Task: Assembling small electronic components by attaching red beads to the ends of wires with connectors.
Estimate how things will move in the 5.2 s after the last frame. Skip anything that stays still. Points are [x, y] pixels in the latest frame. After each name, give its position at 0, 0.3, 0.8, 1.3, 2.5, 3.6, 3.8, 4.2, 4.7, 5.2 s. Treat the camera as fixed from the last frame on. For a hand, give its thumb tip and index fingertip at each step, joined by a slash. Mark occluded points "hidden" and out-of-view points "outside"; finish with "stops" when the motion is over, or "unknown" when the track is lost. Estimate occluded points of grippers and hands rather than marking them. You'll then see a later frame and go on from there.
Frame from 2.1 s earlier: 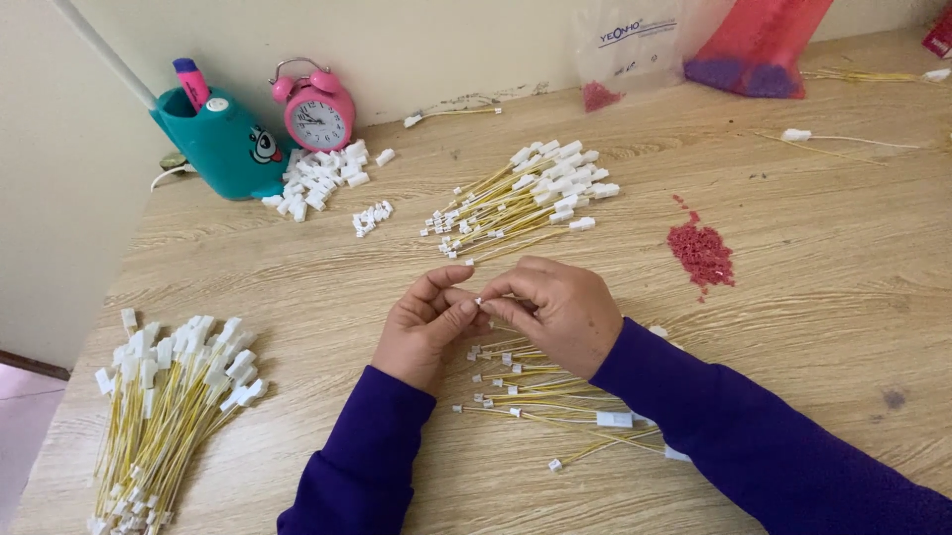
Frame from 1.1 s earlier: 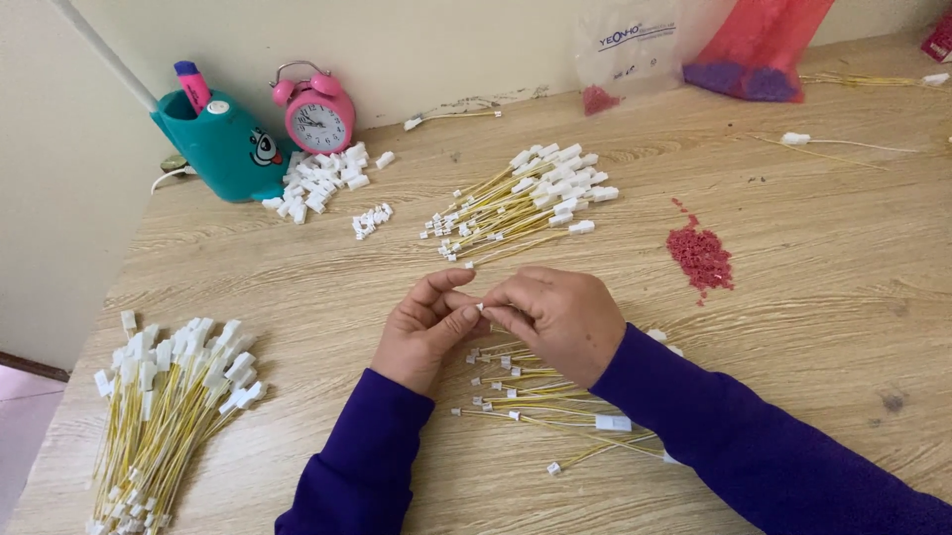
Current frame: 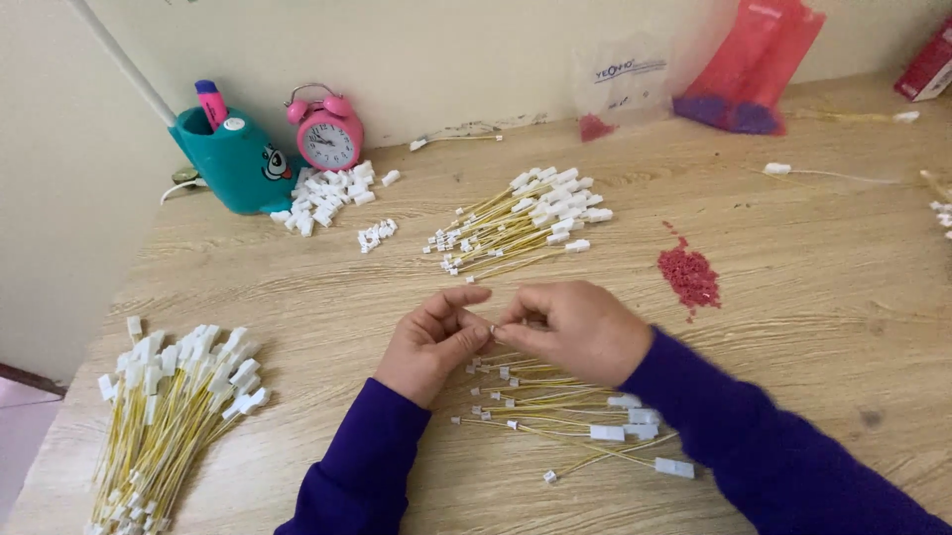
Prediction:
yellow wire with white connectors: [528, 325] [538, 343] [538, 343] [538, 343] [538, 343] [538, 343] [538, 343] hidden hidden hidden
yellow wire with white connectors: [525, 263] [525, 261] [518, 284] [529, 296] [532, 298] [490, 302] [497, 305] [498, 304] [503, 307] [504, 311]
left hand: [489, 329]/[486, 295] [494, 333]/[500, 323] [461, 315]/[451, 280] [478, 318]/[476, 304] [469, 314]/[474, 304] [476, 308]/[473, 291] [480, 309]/[471, 285] stops
right hand: [506, 324]/[510, 323] [575, 244]/[575, 234] [581, 274]/[580, 265] [583, 286]/[584, 252] [680, 320]/[688, 317] [502, 303]/[499, 295] [495, 303]/[490, 303] [487, 304]/[474, 301] [490, 306]/[483, 296] [486, 311]/[484, 312]

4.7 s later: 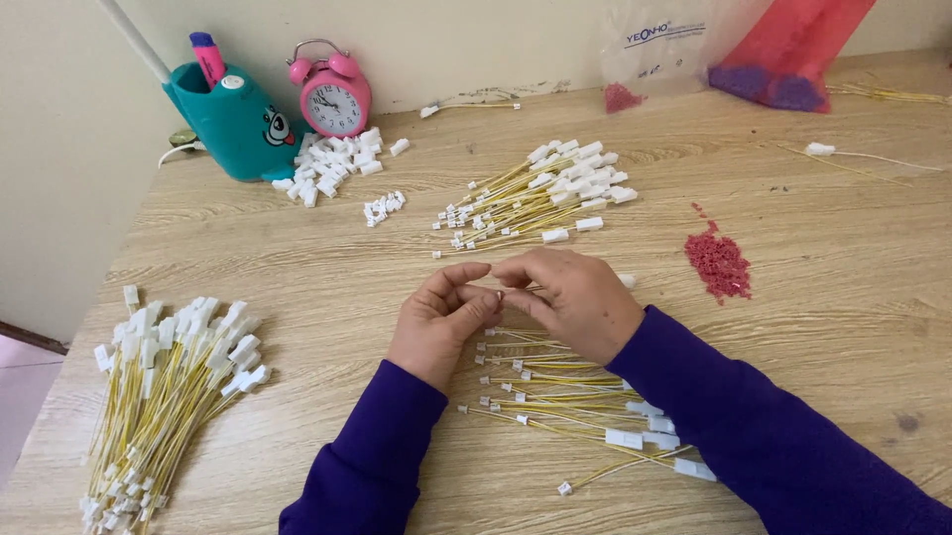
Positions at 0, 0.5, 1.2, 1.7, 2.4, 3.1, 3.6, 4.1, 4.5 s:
yellow wire with white connectors: [518, 291] [519, 296] [534, 301] [563, 331] stops
yellow wire with white connectors: [498, 245] [498, 245] [498, 245] [498, 245] [495, 248] [554, 285] stops
left hand: [494, 297]/[485, 269] [491, 300]/[482, 269] [494, 302]/[489, 267] [501, 318]/[509, 303] [433, 295]/[420, 248] [488, 290]/[490, 283] stops
right hand: [505, 291]/[498, 280] [501, 297]/[498, 298] [507, 303]/[502, 299] [573, 232]/[573, 222] [545, 248]/[551, 236] [638, 244]/[628, 230] [748, 305]/[728, 309] [735, 310]/[720, 307] [726, 318]/[724, 313]

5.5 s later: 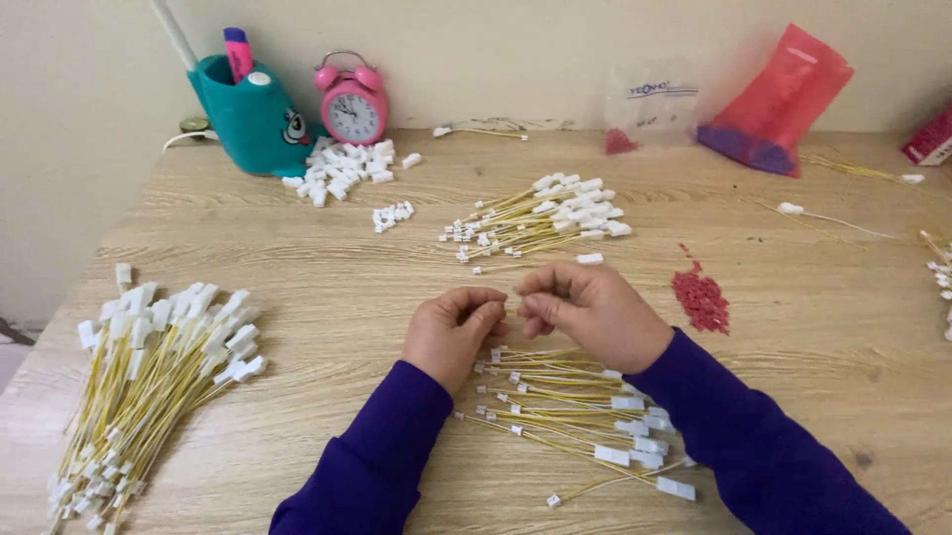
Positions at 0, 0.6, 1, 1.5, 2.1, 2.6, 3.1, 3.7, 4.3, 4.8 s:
yellow wire with white connectors: [513, 302] [512, 308] [515, 307] [514, 311] [515, 313] [517, 313] [542, 319] [562, 347] stops
yellow wire with white connectors: [534, 265] [534, 265] [534, 265] [534, 265] [534, 265] [534, 265] [534, 265] [534, 274] [542, 296] [537, 298]
left hand: [500, 307]/[503, 300] [495, 304]/[499, 299] [490, 302]/[490, 289] [495, 302]/[501, 300] [498, 302]/[502, 313] [499, 303]/[504, 314] [505, 306]/[509, 314] [477, 305]/[476, 281] [488, 303]/[487, 291] [480, 306]/[481, 297]
right hand: [529, 303]/[520, 292] [521, 315]/[519, 303] [516, 310]/[511, 303] [517, 308]/[509, 305] [516, 308]/[511, 307] [516, 308]/[514, 308] [521, 316]/[518, 314] [567, 275]/[569, 268] [589, 296]/[589, 291] [659, 265]/[648, 258]

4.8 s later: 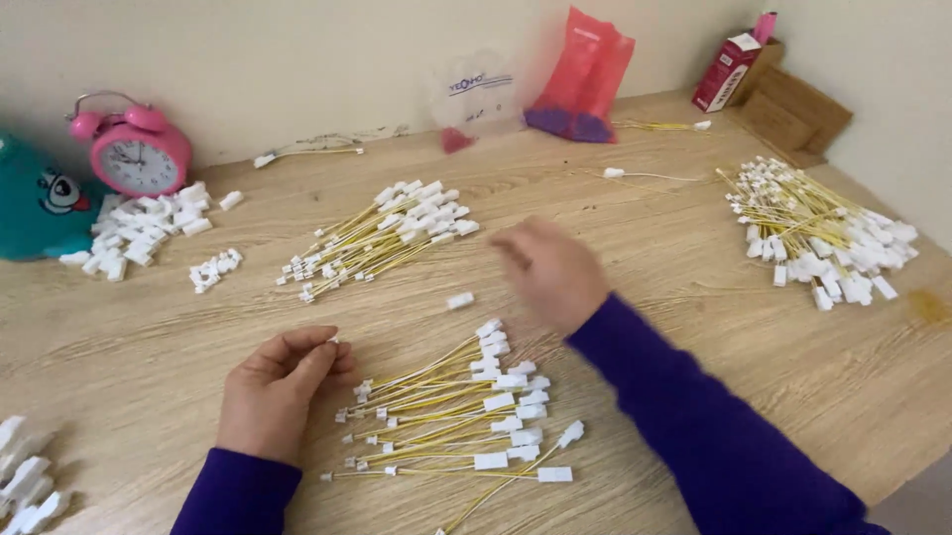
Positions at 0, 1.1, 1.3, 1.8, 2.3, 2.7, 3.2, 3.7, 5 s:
yellow wire with white connectors: [399, 320] [406, 322] [408, 322] [408, 325] [408, 322] [410, 322] [395, 330] [371, 338] [395, 342]
pile of red beads: [545, 281] [545, 281] [539, 270] [536, 237] stops
left hand: [332, 348]/[334, 338] [338, 351]/[340, 343] [340, 353]/[342, 344] [339, 356]/[343, 347] [339, 355]/[344, 347] [343, 355]/[347, 345] [351, 348]/[352, 337] [344, 347]/[339, 330] [352, 356]/[342, 327]
right hand: [500, 259]/[492, 253] [579, 304]/[565, 302] [541, 301]/[540, 296] [559, 251]/[550, 250] [578, 283]/[565, 278] [559, 282]/[565, 278] [418, 332]/[405, 316] [366, 341]/[359, 336] [369, 357]/[359, 350]

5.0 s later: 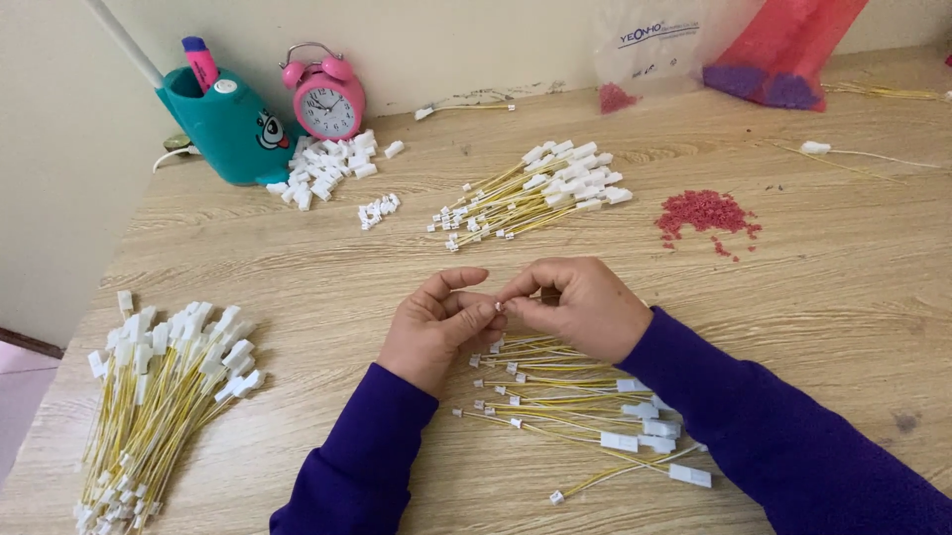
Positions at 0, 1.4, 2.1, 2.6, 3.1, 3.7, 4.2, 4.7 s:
yellow wire with white connectors: [533, 300] [559, 327] [559, 327] [559, 327] [559, 327] [559, 327] hidden hidden
yellow wire with white connectors: hidden [533, 256] [550, 282] [552, 282] [552, 283] [553, 285] [553, 285] [498, 294]
left hand: [492, 306]/[484, 277] [482, 293]/[473, 262] [485, 298]/[485, 292] [485, 301]/[487, 292] [486, 303]/[488, 294] [488, 304]/[489, 296] [495, 303]/[489, 291] [478, 288]/[481, 285]
right hand: [510, 309]/[502, 301] [556, 255]/[552, 254] [735, 266]/[706, 253] [756, 266]/[741, 269] [728, 274]/[727, 270] [730, 272]/[736, 269] [678, 275]/[679, 260] [510, 302]/[502, 289]

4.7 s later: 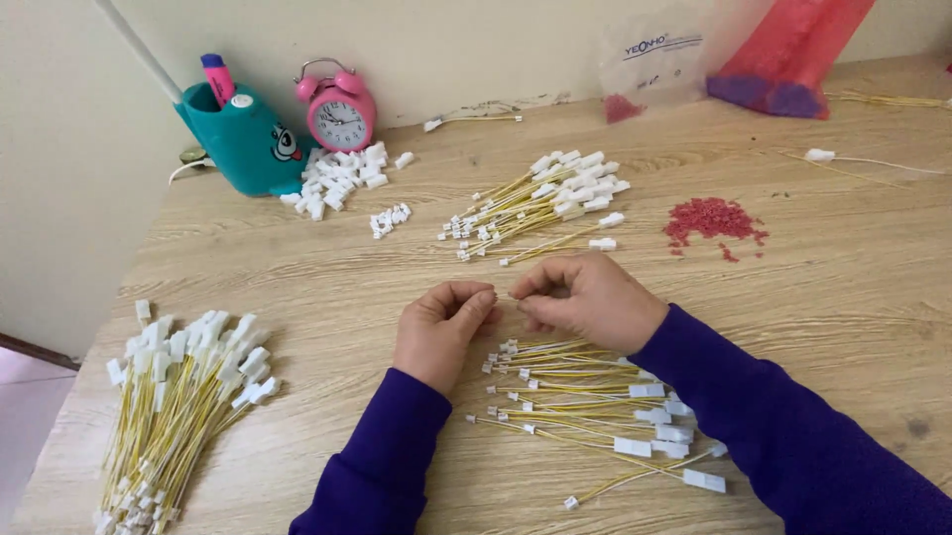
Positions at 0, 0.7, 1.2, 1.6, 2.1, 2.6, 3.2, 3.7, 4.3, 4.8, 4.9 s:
yellow wire with white connectors: [509, 300] [517, 297] [520, 297] [530, 298] [525, 303] [540, 304] [568, 334] stops
yellow wire with white connectors: [558, 242] [558, 242] [558, 242] [558, 242] [558, 242] [558, 242] [554, 243] [555, 248] [538, 273] [536, 286] [536, 285]
left hand: [489, 294]/[491, 291] [497, 293]/[492, 282] [496, 294]/[491, 280] [499, 298]/[493, 280] [498, 300]/[493, 279] [502, 304]/[497, 278] [505, 313]/[511, 303] [497, 305]/[502, 290] [489, 294]/[490, 275] [489, 300]/[491, 291] [486, 300]/[490, 290]
right hand: [521, 307]/[513, 295] [510, 301]/[506, 295] [511, 300]/[507, 295] [513, 303]/[508, 290] [512, 307]/[510, 300] [520, 309]/[512, 300] [590, 249]/[587, 236] [581, 234]/[579, 227] [576, 270]/[581, 263] [573, 275]/[579, 281] [576, 273]/[577, 275]

